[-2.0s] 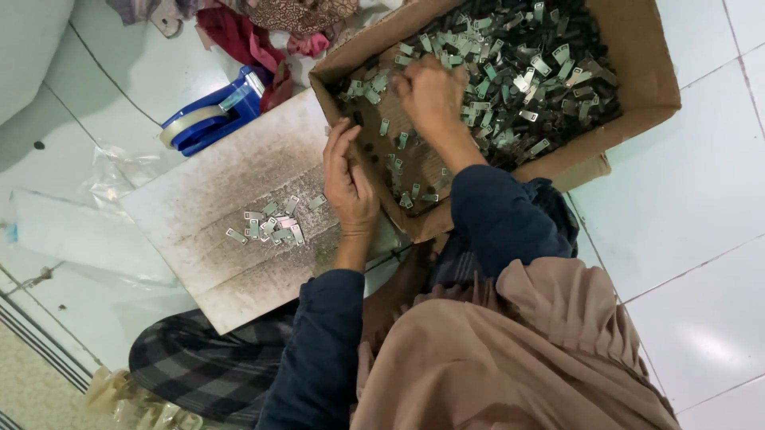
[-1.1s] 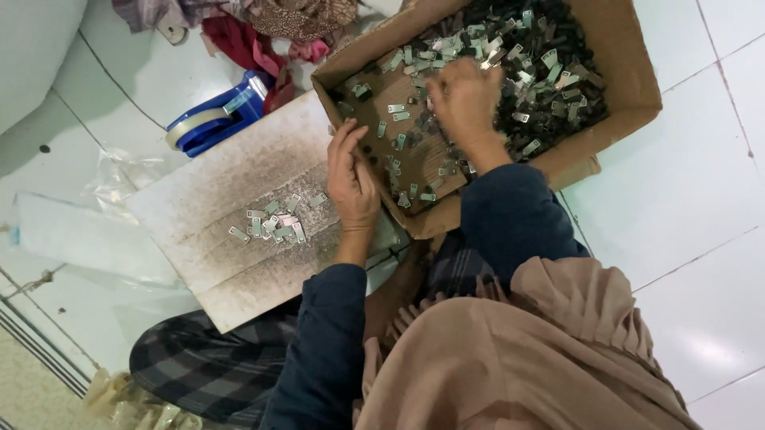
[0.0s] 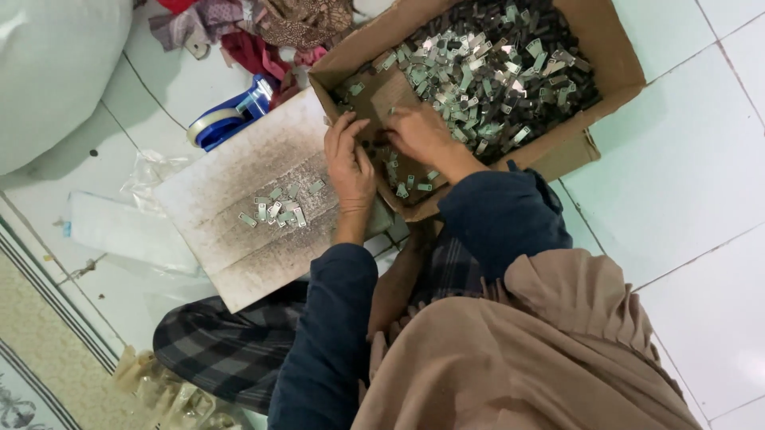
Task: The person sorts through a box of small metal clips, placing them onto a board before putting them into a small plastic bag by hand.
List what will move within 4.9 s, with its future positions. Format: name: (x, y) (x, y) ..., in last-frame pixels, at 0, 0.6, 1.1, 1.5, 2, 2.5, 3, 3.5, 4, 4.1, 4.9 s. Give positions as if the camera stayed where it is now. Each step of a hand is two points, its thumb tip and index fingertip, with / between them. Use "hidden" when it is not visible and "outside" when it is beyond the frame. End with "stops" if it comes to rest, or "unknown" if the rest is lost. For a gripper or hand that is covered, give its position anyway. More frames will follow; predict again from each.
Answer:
left hand: (352, 142)/(369, 121) (372, 167)/(375, 170) (377, 158)/(377, 157) (375, 153)/(377, 151) (391, 144)/(390, 119) (396, 124)/(399, 109) (399, 126)/(404, 111) (413, 129)/(415, 120) (397, 137)/(393, 112) (400, 139)/(393, 112) (458, 158)/(465, 151)
right hand: (388, 135)/(393, 131) (419, 113)/(430, 117) (449, 124)/(451, 124) (408, 168)/(411, 175) (415, 158)/(415, 160) (470, 135)/(465, 111) (495, 114)/(496, 109) (483, 113)/(478, 106) (479, 120)/(482, 120) (493, 122)/(497, 123) (518, 93)/(513, 92)

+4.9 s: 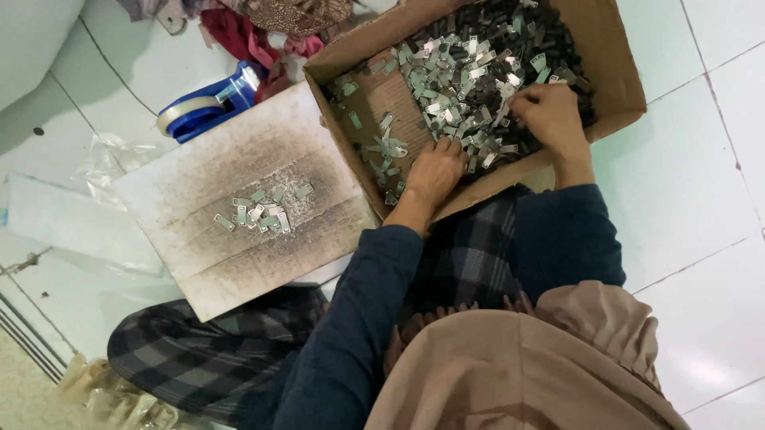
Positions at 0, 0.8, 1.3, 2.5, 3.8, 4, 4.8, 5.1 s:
left hand: (449, 163)/(457, 157) (394, 149)/(392, 119) (447, 149)/(451, 124) (314, 203)/(303, 184) (174, 269)/(176, 254) (221, 238)/(222, 225) (209, 234)/(210, 224) (201, 240)/(195, 229)
right hand: (517, 106)/(511, 104) (448, 129)/(436, 103) (469, 113)/(466, 113) (333, 175)/(324, 162) (290, 184)/(295, 171) (292, 185)/(305, 171) (232, 225)/(221, 212) (231, 220)/(226, 214)

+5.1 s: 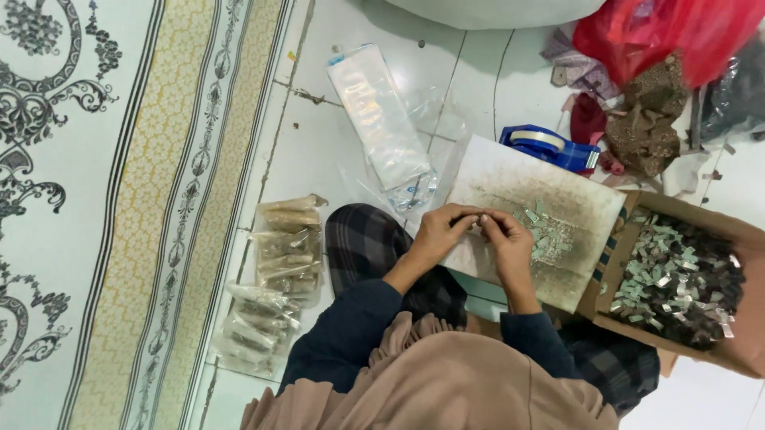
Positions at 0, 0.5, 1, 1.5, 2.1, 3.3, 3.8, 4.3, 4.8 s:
small clear plastic bag: hidden (386, 135) (447, 169) (487, 242) (482, 240) (508, 271) (511, 247) (508, 256) (499, 255)
left hand: (474, 217)/(480, 208) (412, 137)/(405, 110) (444, 187)/(434, 183) (498, 211)/(492, 207) (491, 289)/(503, 272) (490, 275)/(513, 270) (491, 262)/(519, 232) (490, 257)/(516, 233) (498, 264)/(521, 237)
right hand: (484, 220)/(482, 213) (720, 298)/(722, 291) (499, 253)/(512, 228) (500, 283)/(501, 271) (483, 267)/(487, 280) (517, 234)/(521, 224) (534, 257)/(539, 245) (502, 232)/(500, 221) (498, 240)/(505, 222)

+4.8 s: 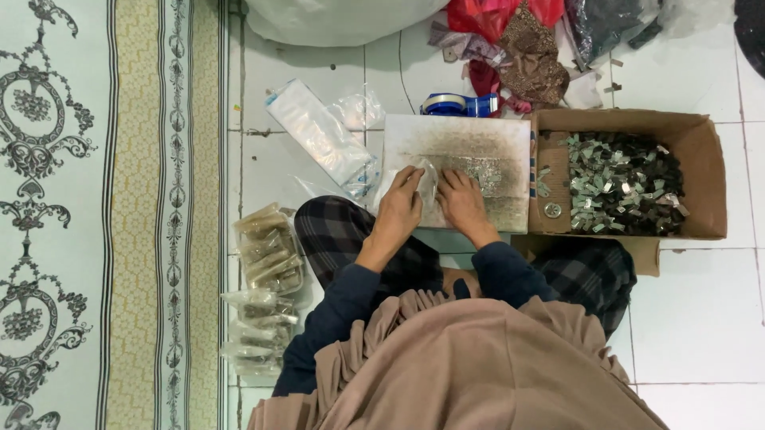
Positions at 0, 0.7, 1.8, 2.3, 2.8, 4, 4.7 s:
small clear plastic bag: (412, 185) (426, 187) (401, 162) (408, 180) (422, 174) (460, 167) (433, 160)
left hand: (414, 192)/(422, 165) (432, 197)/(439, 173) (393, 168)/(399, 136) (409, 190)/(414, 162) (420, 185)/(423, 158) (445, 172)/(456, 144) (418, 164)/(425, 134)
right hand: (437, 196)/(436, 180) (481, 168)/(468, 158) (444, 178)/(448, 175) (439, 177)/(440, 173) (435, 181)/(433, 159) (497, 150)/(499, 137) (453, 184)/(448, 176)

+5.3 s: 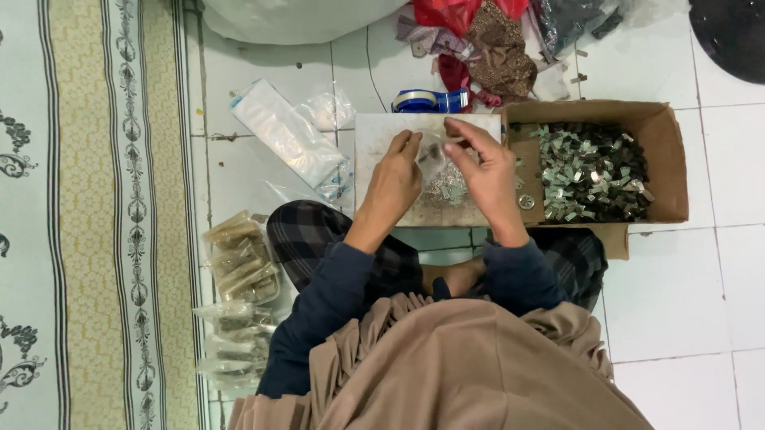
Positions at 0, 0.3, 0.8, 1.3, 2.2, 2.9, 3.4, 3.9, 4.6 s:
small clear plastic bag: (429, 158) (407, 143) (435, 171) (438, 155) (438, 161) (416, 145) (447, 167) (437, 166) (421, 197)
bunch of small metal clips: (451, 189) (451, 189) (451, 189) (451, 189) hidden hidden hidden (440, 186) (428, 206)
left hand: (410, 163)/(419, 132) (384, 154)/(388, 113) (415, 178)/(424, 144) (414, 163)/(423, 131) (417, 168)/(426, 135) (393, 151)/(406, 113) (410, 163)/(441, 129) (411, 153)/(453, 146) (398, 203)/(401, 198)
right hand: (444, 147)/(448, 120) (450, 194)/(454, 170) (466, 187)/(468, 180) (461, 142)/(458, 129) (480, 163)/(474, 167) (455, 206)/(457, 199) (479, 162)/(482, 157) (427, 191)/(428, 171) (432, 207)/(431, 200)

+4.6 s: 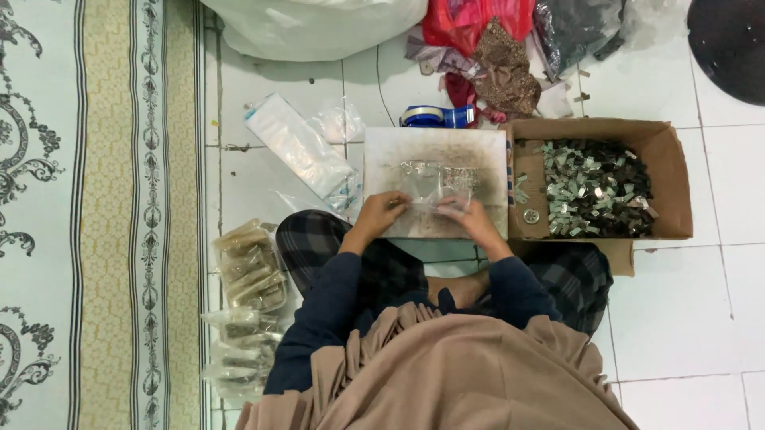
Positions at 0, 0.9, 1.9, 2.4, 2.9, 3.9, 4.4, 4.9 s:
small clear plastic bag: (428, 201) (460, 101) (424, 178) (428, 186) (431, 189) (432, 195) stops
bunch of small metal clips: (435, 208) (462, 112) (426, 174) (429, 180) (432, 185) (433, 197) stops
left hand: (405, 207)/(409, 202) (430, 100)/(433, 101) (426, 212)/(427, 192) (417, 212)/(425, 201) (409, 205)/(418, 192) (421, 194)/(407, 199) stops
right hand: (439, 211)/(438, 204) (466, 103)/(464, 103) (432, 184)/(442, 196) (428, 210)/(434, 196) (438, 204)/(441, 190) (442, 194)/(449, 191) (455, 132)/(456, 127) (457, 132)/(457, 129)

